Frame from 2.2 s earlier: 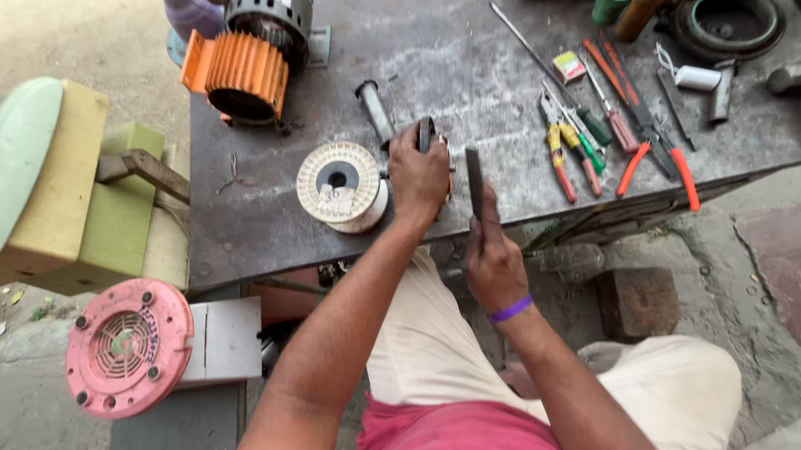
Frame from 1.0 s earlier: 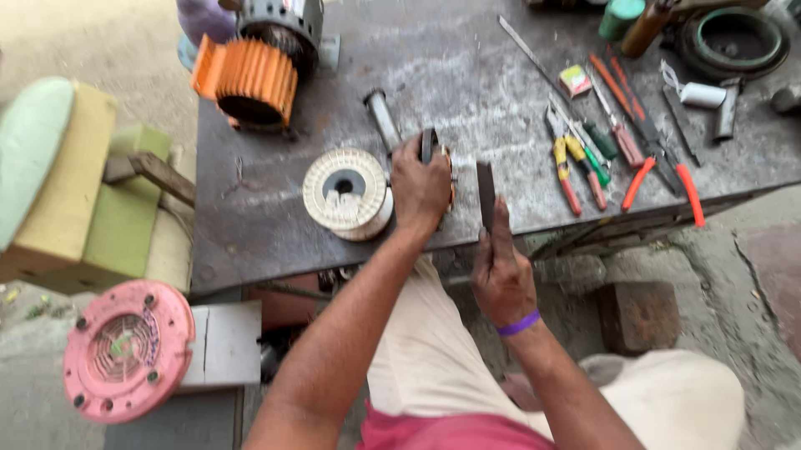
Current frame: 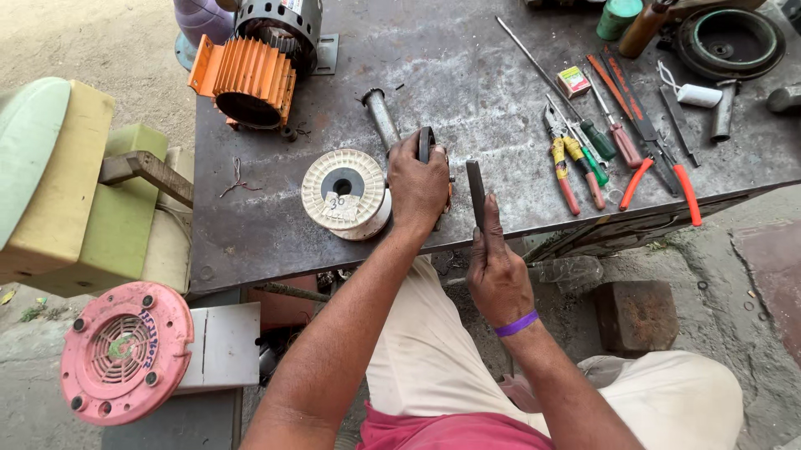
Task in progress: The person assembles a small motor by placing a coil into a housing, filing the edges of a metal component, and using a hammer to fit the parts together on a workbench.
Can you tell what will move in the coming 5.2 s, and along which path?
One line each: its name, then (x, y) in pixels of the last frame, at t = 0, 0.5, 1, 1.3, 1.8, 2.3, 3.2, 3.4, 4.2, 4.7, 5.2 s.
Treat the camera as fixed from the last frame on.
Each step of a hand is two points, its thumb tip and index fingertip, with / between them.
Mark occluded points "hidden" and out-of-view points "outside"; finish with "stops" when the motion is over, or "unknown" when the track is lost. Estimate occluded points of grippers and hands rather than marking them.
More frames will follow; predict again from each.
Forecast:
long flat metal file: (481, 224) (475, 236) (468, 232) (476, 231) (467, 215) (475, 215) (473, 228) (462, 230) (474, 229) (470, 234) (474, 236)
right hand: (478, 235)/(500, 195) (471, 238)/(486, 196) (469, 236)/(481, 194) (470, 239)/(487, 197) (469, 235)/(485, 192) (470, 237)/(490, 196) (461, 232)/(477, 193) stops

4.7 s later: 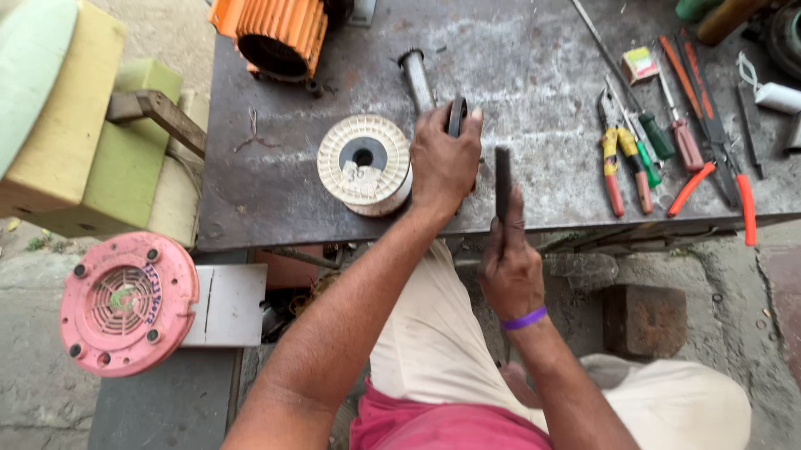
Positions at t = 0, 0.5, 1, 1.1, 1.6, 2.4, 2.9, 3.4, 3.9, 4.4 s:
long flat metal file: (503, 215) (508, 218) (508, 212) (488, 204) (488, 208) (484, 214) (484, 208) (481, 211) (477, 199) (480, 211)
motor housing half with copper coil: (461, 145) (460, 151) (462, 145) (460, 133) (457, 138) (453, 145) (453, 137) (451, 139) (449, 128) (452, 138)
left hand: (471, 109)/(452, 100) (465, 117)/(451, 103) (467, 117)/(451, 100) (468, 118)/(452, 99) (469, 116)/(452, 103) (465, 117)/(448, 102) (465, 117)/(449, 103) (461, 121)/(450, 104) stops

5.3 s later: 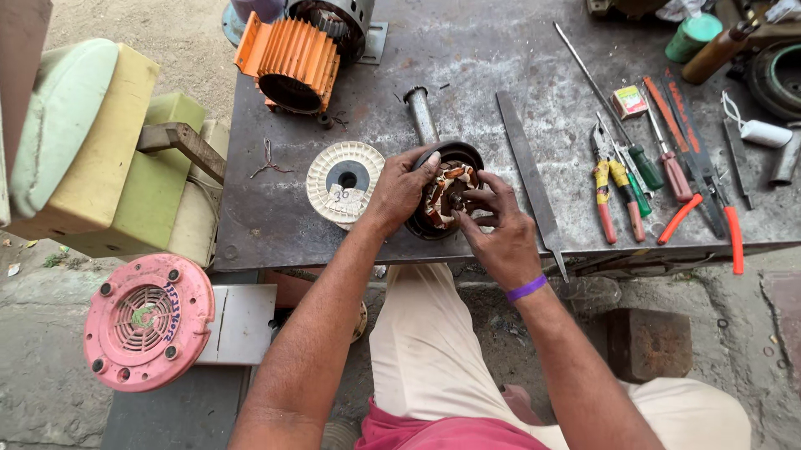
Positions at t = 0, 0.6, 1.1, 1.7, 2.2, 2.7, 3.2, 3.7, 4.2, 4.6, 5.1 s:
long flat metal file: (531, 181) (531, 181) (531, 181) (531, 181) (553, 129) (571, 104) stops
black motor cover with green inner ring: (778, 79) (778, 79) (778, 79) (755, 117) (702, 176) (535, 213) (534, 218) stops
bunch of small dark screws: hidden hidden hidden (732, 114) (670, 185) (512, 227) hidden hidden hidden hidden (517, 214)
left hand: (437, 156)/(445, 149) (435, 159)/(443, 152) (425, 169)/(414, 141) (513, 258)/(494, 222) (571, 191)/(546, 163) (502, 242)/(485, 220) stops
right hand: (464, 214)/(485, 176) (455, 209)/(483, 162) (699, 136)/(731, 121) (800, 118)/outside (751, 176)/(768, 158) (561, 208)/(569, 191) (531, 242)/(515, 217) (522, 241)/(509, 225) (519, 239)/(508, 220) (517, 236)/(506, 221) (524, 216)/(523, 205)

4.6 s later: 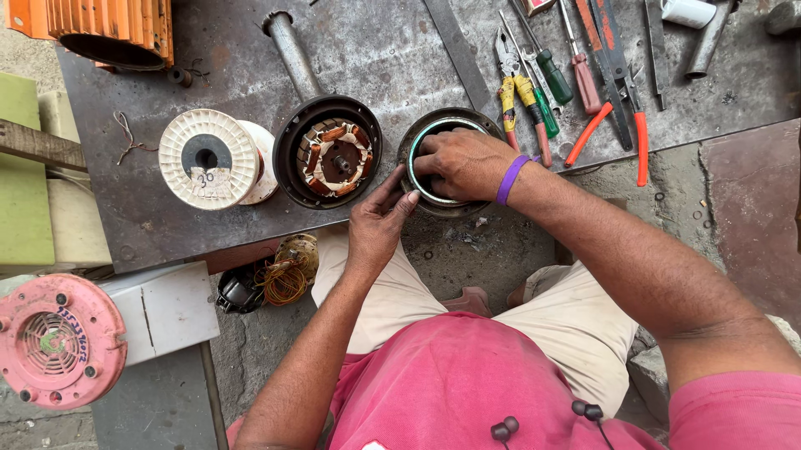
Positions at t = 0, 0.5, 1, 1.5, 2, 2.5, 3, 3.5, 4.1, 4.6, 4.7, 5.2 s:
bunch of small dark screws: hidden (429, 160) (432, 162) (435, 165) (446, 134) (458, 101) (544, 15) (553, 9) (550, 25) (557, 27) stops
right hand: (432, 185)/(418, 170) (431, 168)/(429, 155) (437, 179)/(433, 167) (441, 168)/(435, 160) (433, 189)/(430, 175) (461, 100)/(457, 101) (546, 18)/(552, 5) (553, 14)/outside (546, 35)/(558, 24) (558, 15)/(558, 6) (560, 11)/(556, 1) (563, 23)/(565, 2)

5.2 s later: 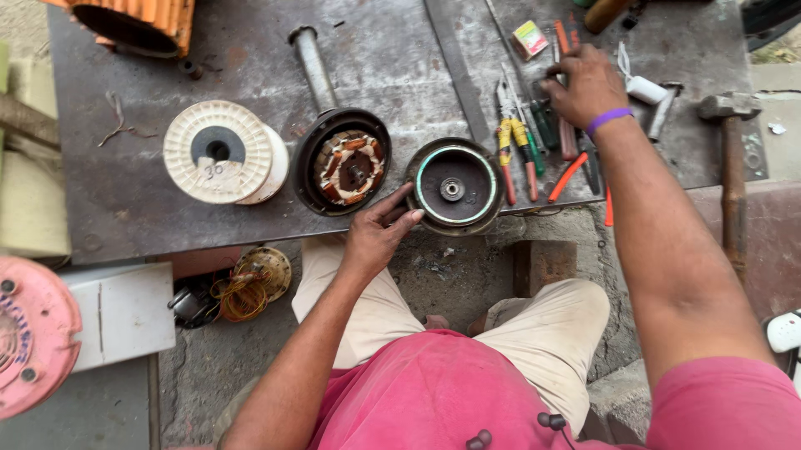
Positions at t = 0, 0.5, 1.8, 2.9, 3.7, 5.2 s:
motor housing half with copper coil: (343, 162) (343, 162) (358, 149) (496, 337) (560, 360) (620, 390)
black motor cover with green inner ring: (456, 186) (451, 185) (453, 176) (605, 355) (588, 355) (581, 361)
left hand: (423, 215)/(413, 183) (425, 209)/(417, 181) (333, 123)/(362, 142) (450, 268)/(507, 252) (523, 302)/(550, 257) (611, 394)/(624, 313)
right hand: (554, 83)/(557, 67) (549, 78)/(551, 66) (405, 179)/(413, 157) (689, 367)/(616, 288) (628, 358)/(590, 287) (547, 349)/(516, 297)

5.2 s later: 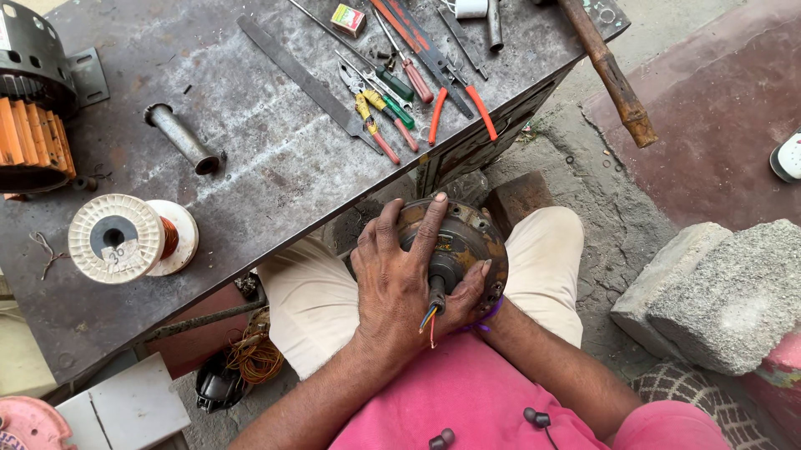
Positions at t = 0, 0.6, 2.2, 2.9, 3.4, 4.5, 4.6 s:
motor housing half with copper coil: (446, 260) (440, 259) (438, 253) (379, 238) (319, 214) (313, 265) (311, 271)
black motor cover with green inner ring: (481, 265) (475, 266) (476, 259) (404, 235) (350, 210) (343, 259) (342, 266)
wooden-handled hammer: (603, 60) (603, 60) (603, 60) (603, 60) (569, 107) (404, 362) (361, 373)
left hand: (481, 274)/(441, 198) (460, 259)/(423, 196) (460, 263)/(452, 204) (365, 213)/(387, 193) (368, 171)/(393, 152) (336, 233)/(363, 195) (338, 236)/(365, 199)
right hand: (447, 269)/(414, 240) (432, 262)/(406, 233) (429, 257)/(410, 227) (499, 124)/(500, 105) (552, 89)/(555, 104) (463, 294)/(451, 259) (452, 308)/(445, 276)

